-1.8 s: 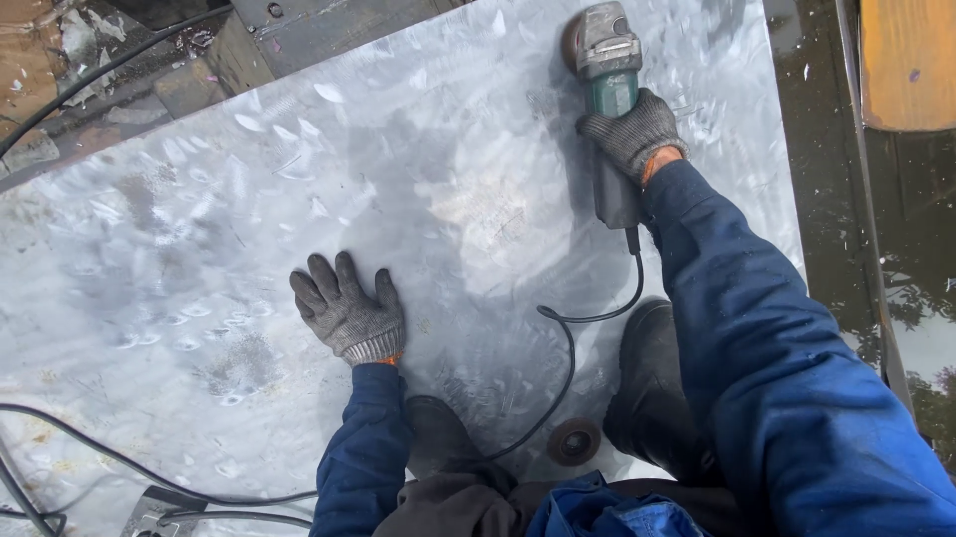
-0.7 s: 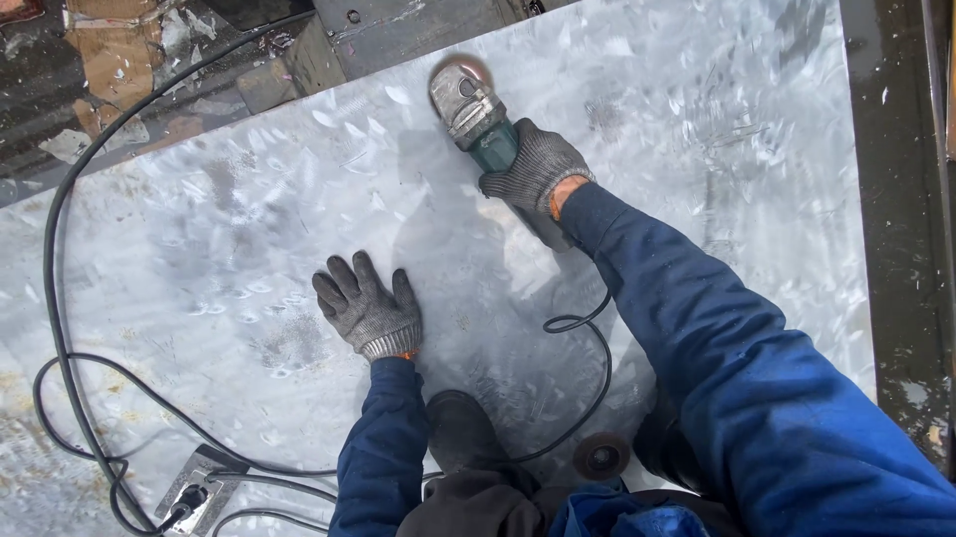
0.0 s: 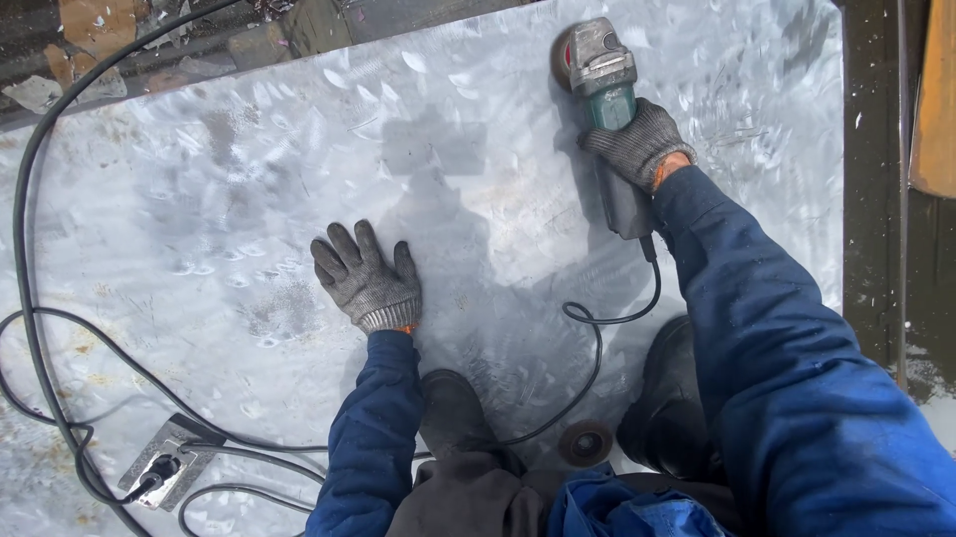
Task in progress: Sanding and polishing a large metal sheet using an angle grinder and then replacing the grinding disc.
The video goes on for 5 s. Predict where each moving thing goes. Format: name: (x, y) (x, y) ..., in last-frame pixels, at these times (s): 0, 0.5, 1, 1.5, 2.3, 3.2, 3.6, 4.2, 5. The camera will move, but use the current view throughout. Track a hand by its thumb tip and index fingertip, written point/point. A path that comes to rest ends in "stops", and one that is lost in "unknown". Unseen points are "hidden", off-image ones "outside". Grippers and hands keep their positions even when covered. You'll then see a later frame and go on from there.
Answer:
green corded angle grinder: (612, 116) (533, 151) (473, 201) (606, 169) (599, 232) (575, 214) (528, 216) (513, 170) (306, 357)
grey extension socket box with black cable: (170, 462) (170, 462) (170, 462) (170, 462) (170, 462) (167, 487) (37, 519) outside outside
left hand: (402, 244)/(357, 223) (396, 247)/(366, 225) (394, 251)/(368, 228) (338, 310)/(304, 296) (351, 360)/(318, 344) (294, 450)/(255, 447) (172, 430)/(126, 441) (292, 491)/(250, 502) (286, 503)/(253, 502)
right hand: (578, 147)/(610, 122) (513, 187)/(546, 152) (460, 233)/(493, 193) (567, 194)/(603, 173) (541, 239)/(558, 205) (503, 254)/(527, 216) (497, 255)/(523, 218) (501, 212)/(526, 176) (311, 396)/(319, 336)

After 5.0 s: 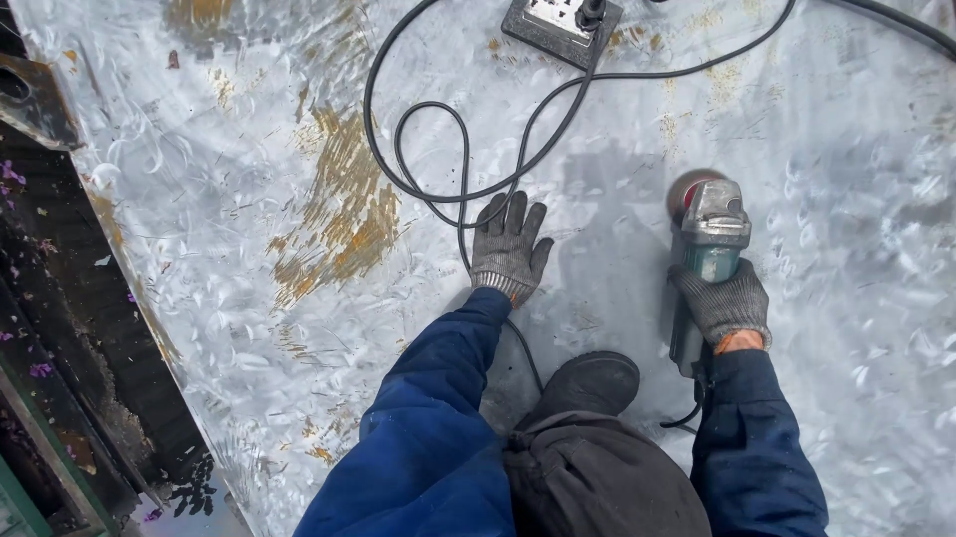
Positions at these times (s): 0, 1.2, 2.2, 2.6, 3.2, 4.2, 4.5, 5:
green corded angle grinder: (710, 265) (720, 175) (716, 176) (744, 163) (744, 190) (758, 166) (777, 162) (822, 145)
right hand: (674, 273)/(718, 270) (681, 195)/(730, 184) (687, 190)/(737, 177) (692, 191)/(740, 182) (693, 221)/(743, 209) (730, 173)/(781, 167) (746, 171)/(798, 167) (778, 157)/(829, 156)

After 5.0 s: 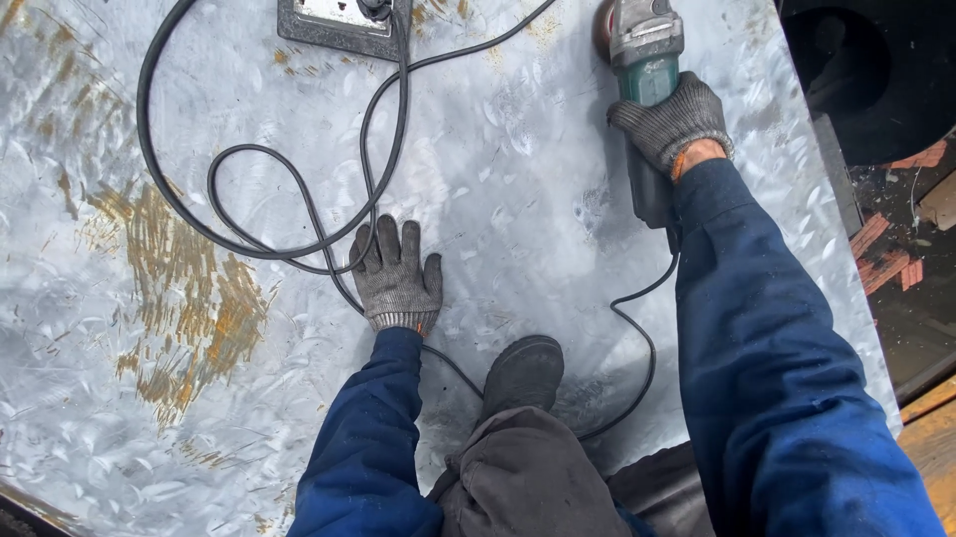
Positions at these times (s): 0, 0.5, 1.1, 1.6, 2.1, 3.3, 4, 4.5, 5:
green corded angle grinder: (648, 90) (669, 86) (638, 110) (645, 138) (631, 138) (656, 180) (673, 197) (649, 228) (637, 277)
right hand: (613, 113)/(658, 95) (634, 118)/(681, 99) (611, 125)/(660, 96) (620, 155)/(666, 133) (594, 172)/(636, 151) (612, 214)/(658, 193) (625, 235)/(669, 212) (625, 246)/(674, 226) (621, 291)/(666, 264)

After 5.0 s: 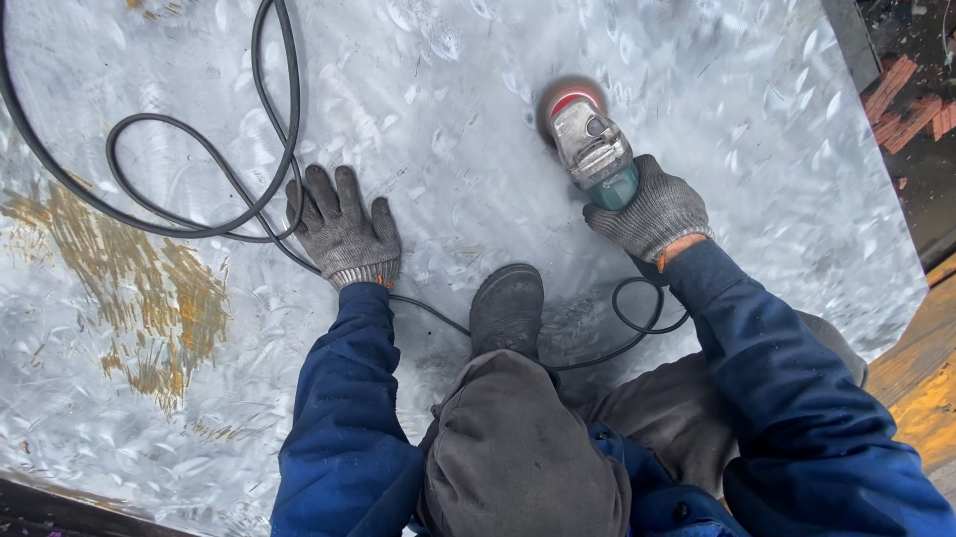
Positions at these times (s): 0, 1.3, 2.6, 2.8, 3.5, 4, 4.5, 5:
green corded angle grinder: (609, 182) (605, 193) (707, 200) (661, 169) (720, 271) (710, 351) outside (650, 408)
left hand: (381, 201)/(341, 170) (384, 199)/(342, 169) (391, 186)/(342, 154) (427, 161)/(381, 124) (479, 158)/(438, 106) (537, 159)/(509, 101) (615, 244)/(629, 197) (621, 260)/(649, 218)
right hand: (592, 202)/(641, 161) (584, 225)/(625, 196) (688, 215)/(721, 212) (650, 195)/(684, 180) (701, 263)/(714, 288) (699, 345)/(696, 359) (572, 514)/(552, 533) (641, 417)/(634, 427)

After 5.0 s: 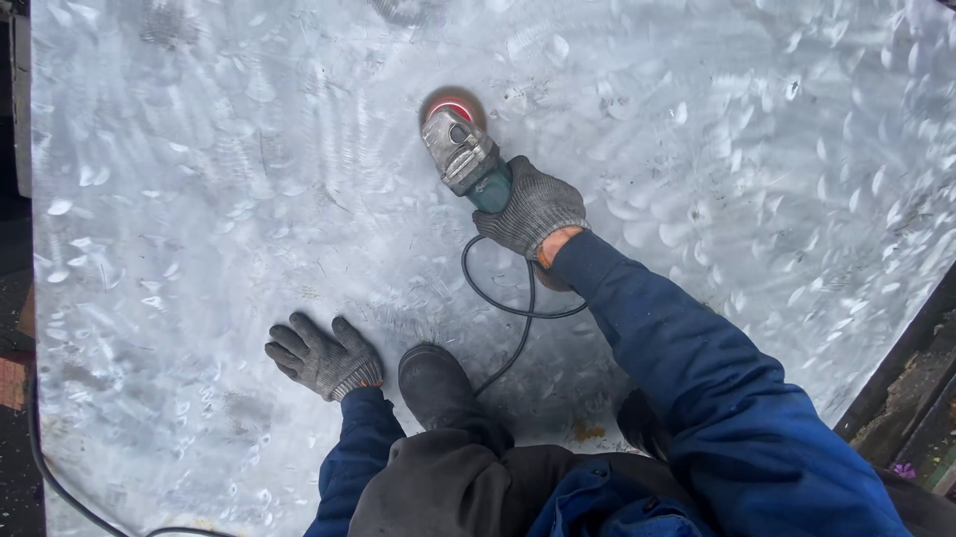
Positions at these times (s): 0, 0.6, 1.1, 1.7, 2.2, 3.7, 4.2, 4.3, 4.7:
green corded angle grinder: (485, 185) (586, 148) (610, 112) (513, 168) (550, 112) (636, 53) (671, 37) (546, 67) (420, 175)
left hand: (338, 316)/(289, 315) (337, 317)/(290, 316) (338, 319)/(293, 318) (335, 324)/(289, 321) (338, 324)/(293, 320) (343, 318)/(298, 318) (340, 318)/(293, 318) (339, 317)/(292, 317) (348, 304)/(309, 302)
right hand: (495, 211)/(532, 171) (562, 174)/(611, 146) (562, 156)/(611, 129) (491, 195)/(537, 156) (513, 146)/(564, 115) (604, 92)/(649, 65) (640, 71)/(693, 48) (535, 102)/(581, 67) (412, 219)/(445, 171)

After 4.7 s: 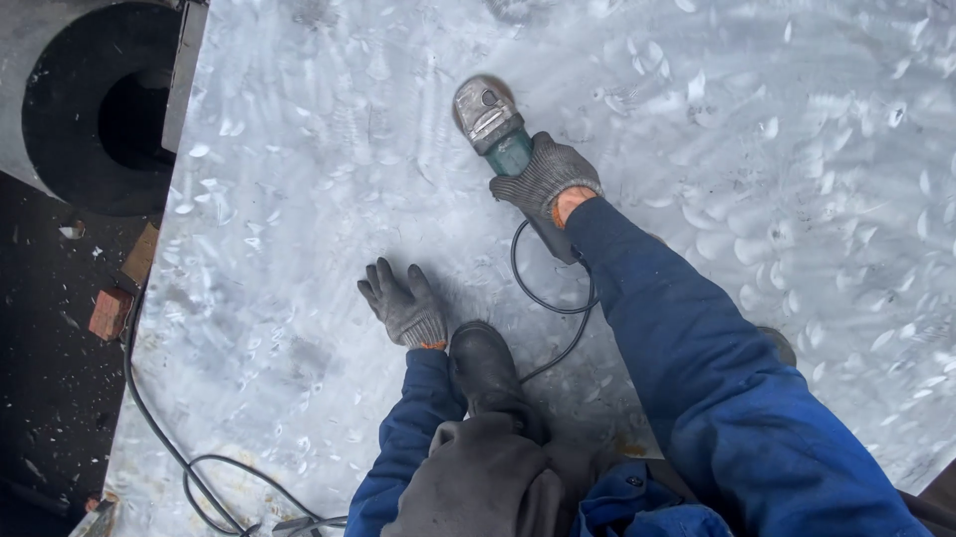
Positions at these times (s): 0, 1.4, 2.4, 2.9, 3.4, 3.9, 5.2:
green corded angle grinder: (511, 157) (555, 207) (435, 290) (438, 316) (448, 312) (442, 284) (410, 316)
left hand: (419, 270)/(385, 264) (566, 322)/(530, 267) (371, 299)/(424, 255) (371, 313)/(436, 288) (377, 309)/(450, 285) (386, 274)/(445, 265) (340, 329)/(403, 280)
right hand: (497, 194)/(534, 158) (544, 211)/(532, 208) (462, 341)/(451, 285) (478, 287)/(476, 237) (503, 239)/(491, 204) (453, 331)/(488, 278) (447, 367)/(443, 294)

